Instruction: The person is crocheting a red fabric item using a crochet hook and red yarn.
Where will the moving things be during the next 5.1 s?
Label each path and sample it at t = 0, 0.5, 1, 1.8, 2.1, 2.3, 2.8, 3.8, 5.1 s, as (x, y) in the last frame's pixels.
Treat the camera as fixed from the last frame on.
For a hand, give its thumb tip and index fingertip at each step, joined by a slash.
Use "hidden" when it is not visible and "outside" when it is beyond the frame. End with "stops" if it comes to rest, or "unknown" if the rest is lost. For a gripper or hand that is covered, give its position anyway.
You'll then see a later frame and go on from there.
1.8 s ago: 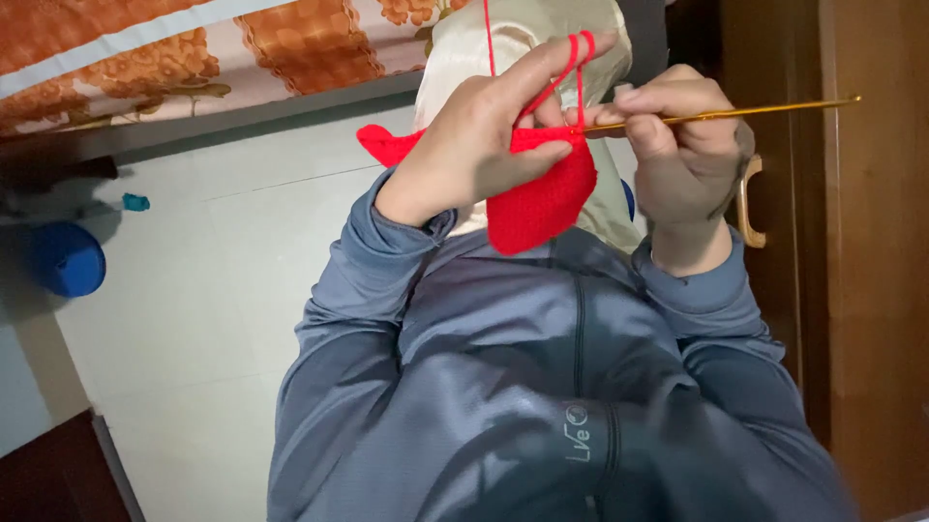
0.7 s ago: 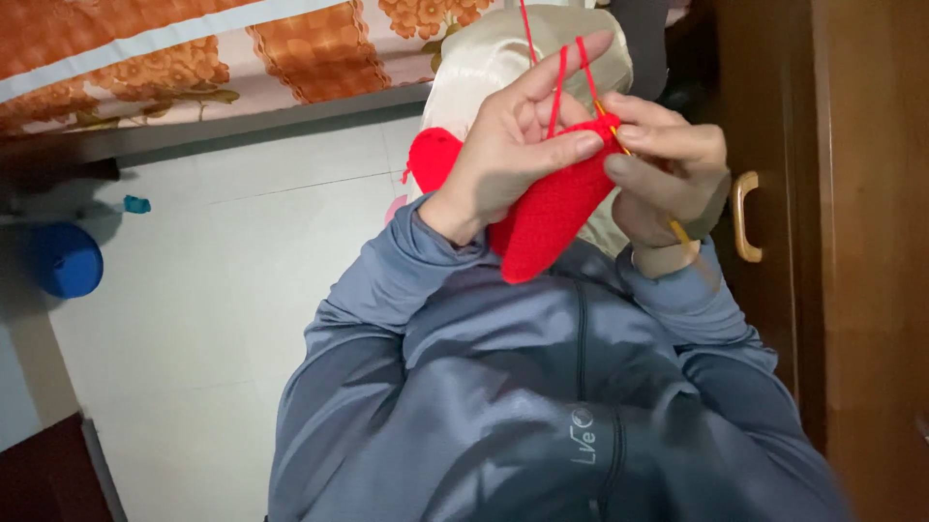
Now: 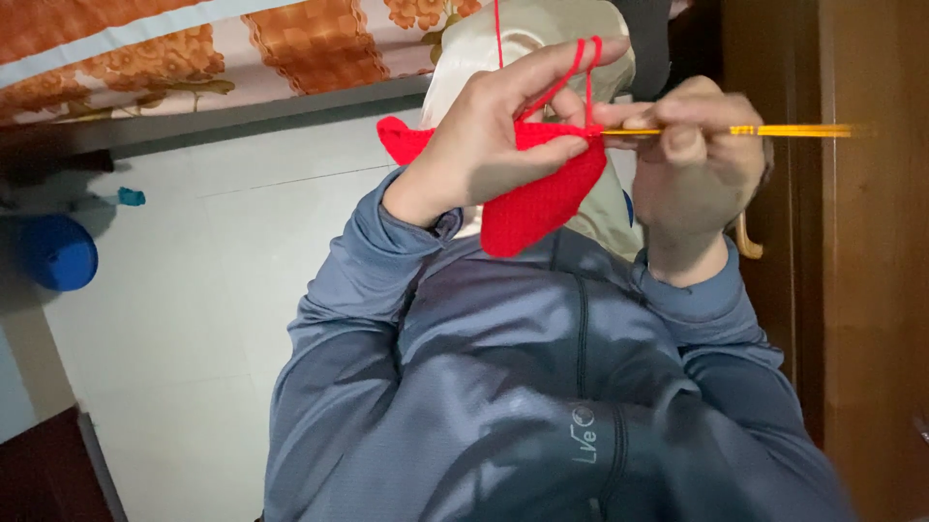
red crocheted fabric: (530, 191) (548, 182) (554, 187) (565, 189) (599, 167) (598, 167) (607, 195) (505, 200) (486, 166)
gold crochet hook: (718, 130) (694, 118) (705, 136) (745, 118) (765, 118) (794, 122) (799, 140) (633, 130) (581, 102)
red yarn strand: (588, 58) (602, 54) (606, 62) (528, 57) (594, 10) (569, 22) (674, 15) (506, 78) (494, 80)
left hand: (571, 134)/(614, 45) (588, 130)/(624, 44) (583, 137)/(631, 52) (531, 135)/(568, 56) (607, 146)/outside (547, 106)/(603, 5) (649, 154)/outside (512, 124)/(530, 63) (500, 92)/(484, 99)
right hand: (679, 128)/(659, 117) (653, 108)/(649, 89) (659, 124)/(649, 105) (692, 109)/(669, 98) (709, 96)/(689, 83) (734, 97)/(717, 85) (744, 129)/(731, 113) (539, 159)/(543, 140) (542, 197)/(537, 182)

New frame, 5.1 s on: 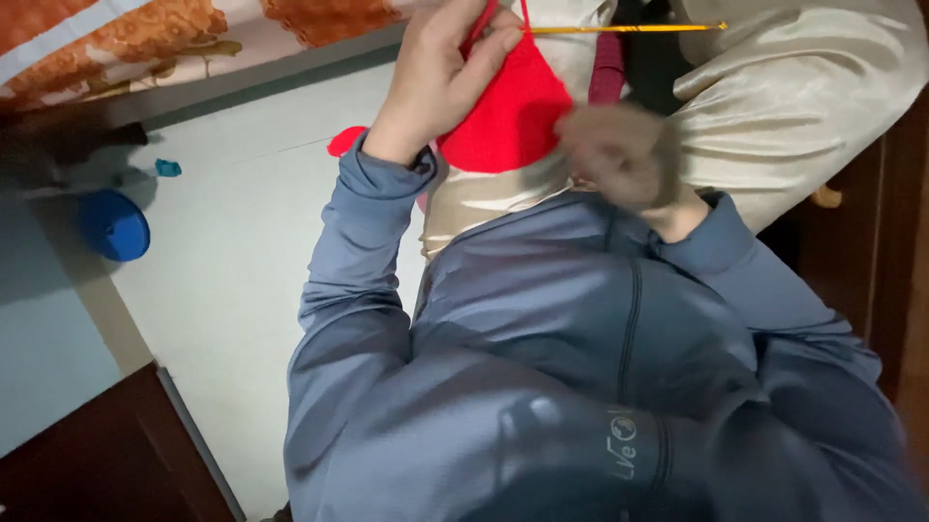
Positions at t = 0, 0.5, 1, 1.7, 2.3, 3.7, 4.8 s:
red crocheted fabric: (505, 119) (482, 121) (527, 139) (573, 152) (561, 148) (575, 124) (532, 110)
gold crochet hook: (617, 29) (748, 113) (767, 118) (803, 102) (766, 83) (779, 104) (734, 21)
red yarn strand: (508, 12) (651, 34) (658, 22) (606, 10) outside (547, 46) (624, 75)
left hand: (517, 27)/(498, 37) (640, 83)/(653, 26) (648, 99)/(667, 8) (599, 90)/outside (619, 91)/outside (559, 40)/(526, 77) (646, 62)/(640, 9)
right hand: (572, 149)/(566, 132) (666, 98)/(668, 72) (683, 95)/(687, 89) (696, 87)/(685, 80) (676, 69)/(672, 57) (689, 66)/(677, 58) (707, 1)/outside

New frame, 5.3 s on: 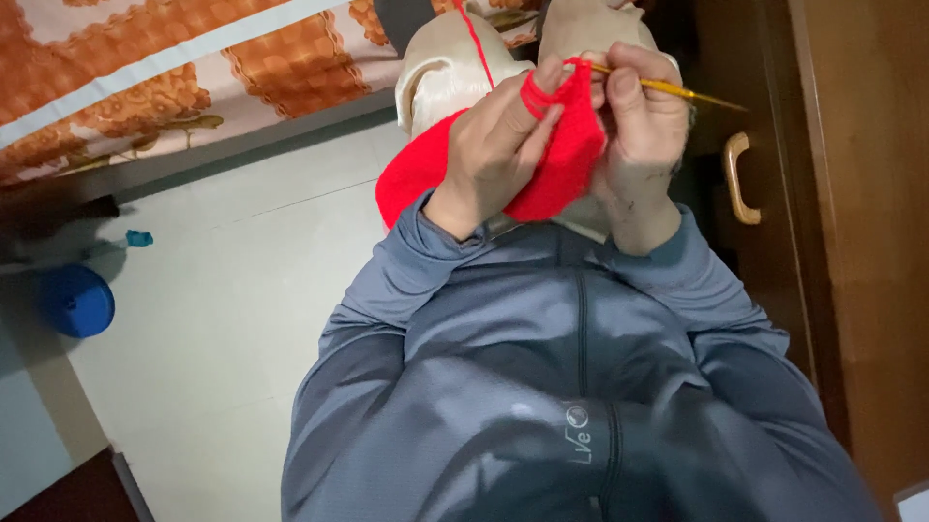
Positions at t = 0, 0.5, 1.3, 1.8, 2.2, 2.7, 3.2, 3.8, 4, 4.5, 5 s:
red crocheted fabric: (515, 157) (514, 188) (502, 181) (517, 179) (515, 180) (517, 182) (516, 181) (513, 179) (513, 178) (518, 175) (529, 160)
gold crochet hook: (656, 86) (680, 105) (684, 119) (673, 142) (645, 176) (676, 169) (675, 132) (656, 174) (652, 158) (645, 149) (630, 95)
red yarn strand: (537, 96) (538, 55) (538, 47) (538, 44) (536, 51) (540, 54) (527, 48) (527, 54) (526, 51) (537, 58) (533, 89)
left hand: (551, 101)/(553, 67) (569, 121)/(550, 36) (547, 126)/(544, 33) (569, 129)/(547, 28) (565, 115)/(543, 40) (572, 128)/(549, 39) (559, 119)/(536, 29) (546, 117)/(535, 44) (556, 114)/(537, 42) (571, 112)/(550, 46) (563, 101)/(553, 73)
right hand: (623, 78)/(619, 55) (606, 115)/(600, 102) (612, 118)/(615, 108) (597, 120)/(611, 120) (582, 140)/(601, 140) (606, 138)/(628, 141) (626, 123)/(624, 115) (599, 152)/(611, 156) (608, 139)/(612, 144) (606, 126)/(595, 119) (625, 80)/(627, 48)

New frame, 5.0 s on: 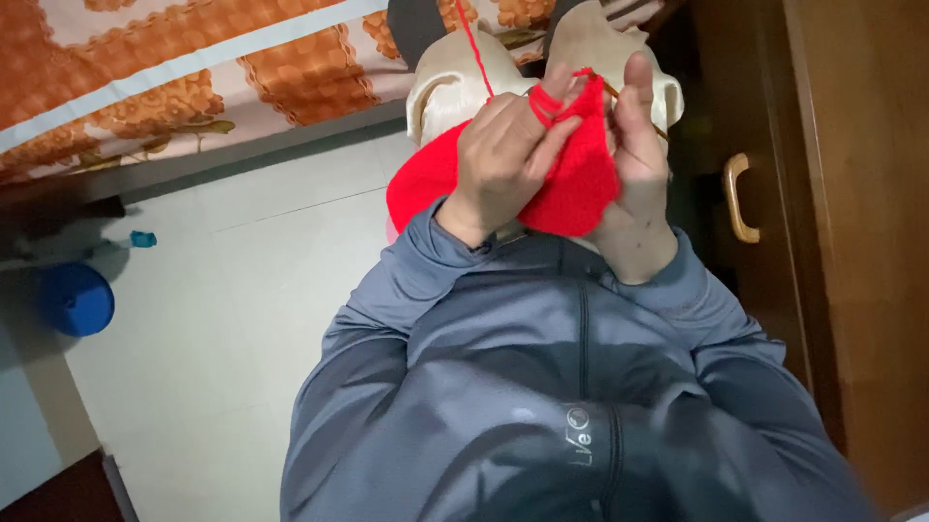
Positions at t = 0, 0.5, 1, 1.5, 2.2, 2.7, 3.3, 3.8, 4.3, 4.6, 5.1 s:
red crocheted fabric: (537, 171) (525, 204) (521, 211) (507, 211) (517, 195) (534, 191) (516, 205) (514, 201) (530, 194) (545, 196) (527, 205)
gold crochet hook: (636, 112) (664, 133) (694, 154) (703, 139) (661, 122) (687, 102) (683, 108) (696, 129) (660, 175) (633, 173) (698, 172)
red yarn strand: (544, 103) (529, 55) (538, 52) (556, 61) (572, 59) (553, 72) (566, 79) (567, 75) (569, 75) (542, 60) (552, 65)
left hand: (572, 115)/(564, 88) (575, 134)/(540, 30) (575, 143)/(553, 37) (561, 151)/(580, 46) (579, 140)/(582, 47) (558, 137)/(566, 56) (561, 158)/(579, 65) (555, 151)/(579, 61) (574, 131)/(580, 62) (586, 129)/(553, 32) (576, 145)/(566, 46)
right hand: (632, 97)/(634, 67) (636, 134)/(635, 115) (639, 142)/(632, 138) (652, 140)/(634, 135) (618, 121)/(621, 90) (639, 100)/(650, 71) (641, 114)/(636, 87) (634, 126)/(630, 106) (609, 143)/(604, 134) (596, 140)/(603, 128) (652, 153)/(643, 137)

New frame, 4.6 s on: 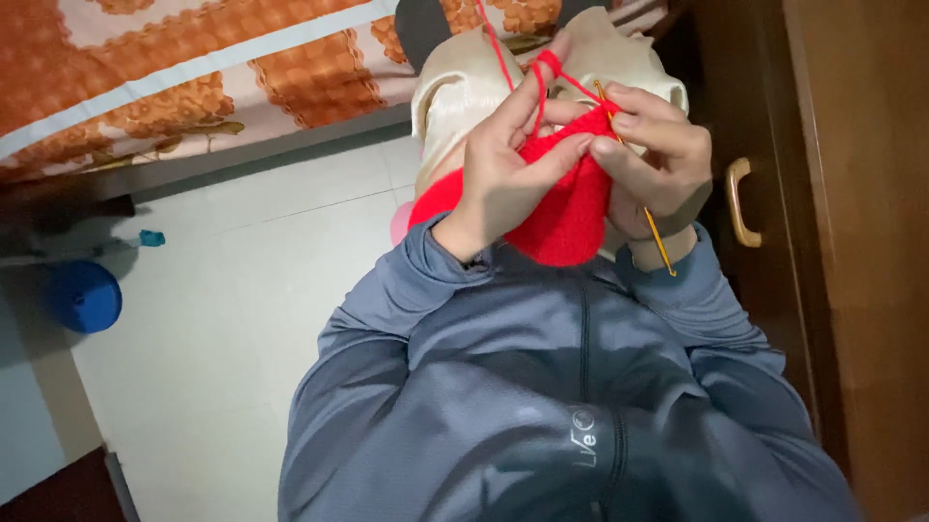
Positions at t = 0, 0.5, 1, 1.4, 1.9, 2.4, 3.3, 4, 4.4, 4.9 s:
red crocheted fabric: (549, 200) (531, 210) (511, 203) (511, 198) (525, 185) (557, 178) (561, 182) (539, 179) (538, 209) (523, 217)
gold crochet hook: (636, 178) (700, 178) (710, 137) (683, 112) (674, 137) (698, 108) (679, 143) (666, 107) (688, 141) (716, 148)
red yarn strand: (547, 67) (557, 72) (568, 80) (572, 81) (587, 80) (535, 115) (558, 124) (506, 74) (518, 46) (535, 42)
left hand: (590, 135)/(558, 40) (580, 150)/(571, 53) (552, 151)/(591, 67) (553, 150)/(597, 71) (578, 139)/(602, 70) (547, 122)/(545, 132) (585, 133)/(577, 117) (569, 134)/(510, 41) (588, 157)/(520, 29) (573, 168)/(540, 30)
right hand: (600, 146)/(606, 134) (655, 159)/(646, 143) (656, 133)/(655, 126) (655, 113)/(654, 110) (630, 124)/(628, 115) (665, 100)/(661, 92) (650, 116)/(648, 104) (667, 106)/(669, 84) (657, 146)/(655, 130) (669, 144)/(654, 140)

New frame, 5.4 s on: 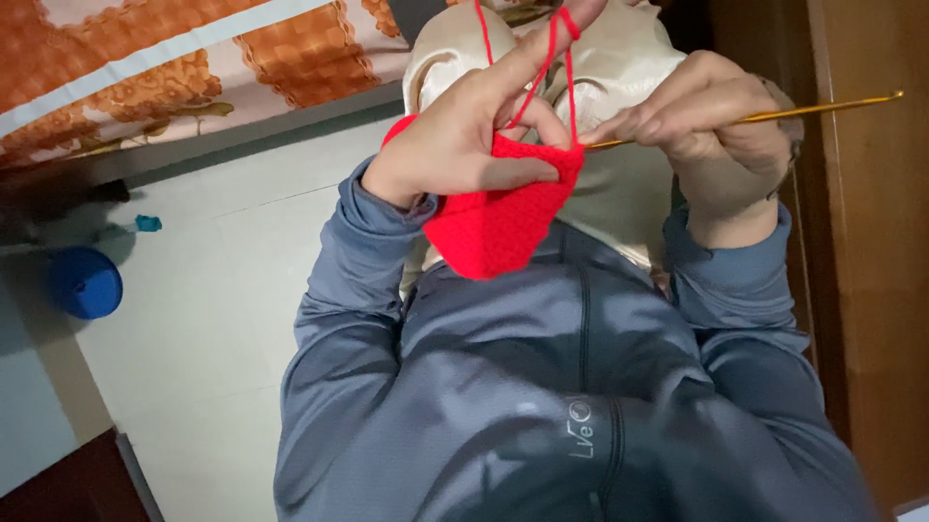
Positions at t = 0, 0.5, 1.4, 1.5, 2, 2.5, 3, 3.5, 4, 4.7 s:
red crocheted fabric: (491, 206) (497, 183) (511, 171) (511, 174) (511, 178) (516, 173) (534, 164) (527, 174) (520, 170) (532, 143)
gold crochet hook: (743, 120) (708, 58) (694, 59) (693, 59) (706, 67) (714, 83) (651, 156) (678, 171) (713, 112) (688, 74)
red yarn strand: (563, 26) (562, 22) (568, 31) (567, 31) (563, 28) (565, 18) (533, 8) (544, 7) (550, 8) (573, 70)
left hand: (569, 175)/(586, 10) (558, 131)/outside (564, 119)/(563, 3) (566, 121)/(561, 0) (558, 126)/outside (559, 120)/(566, 13) (583, 102)/outside (573, 116)/outside (556, 101)/outside (579, 80)/(589, 33)
right hand: (665, 130)/(650, 129) (669, 76)/(652, 74) (656, 66)/(643, 39) (656, 67)/(645, 39) (660, 76)/(651, 53) (657, 81)/(645, 72) (603, 117)/(609, 99) (640, 143)/(629, 128) (668, 101)/(657, 94) (656, 60)/(655, 35)

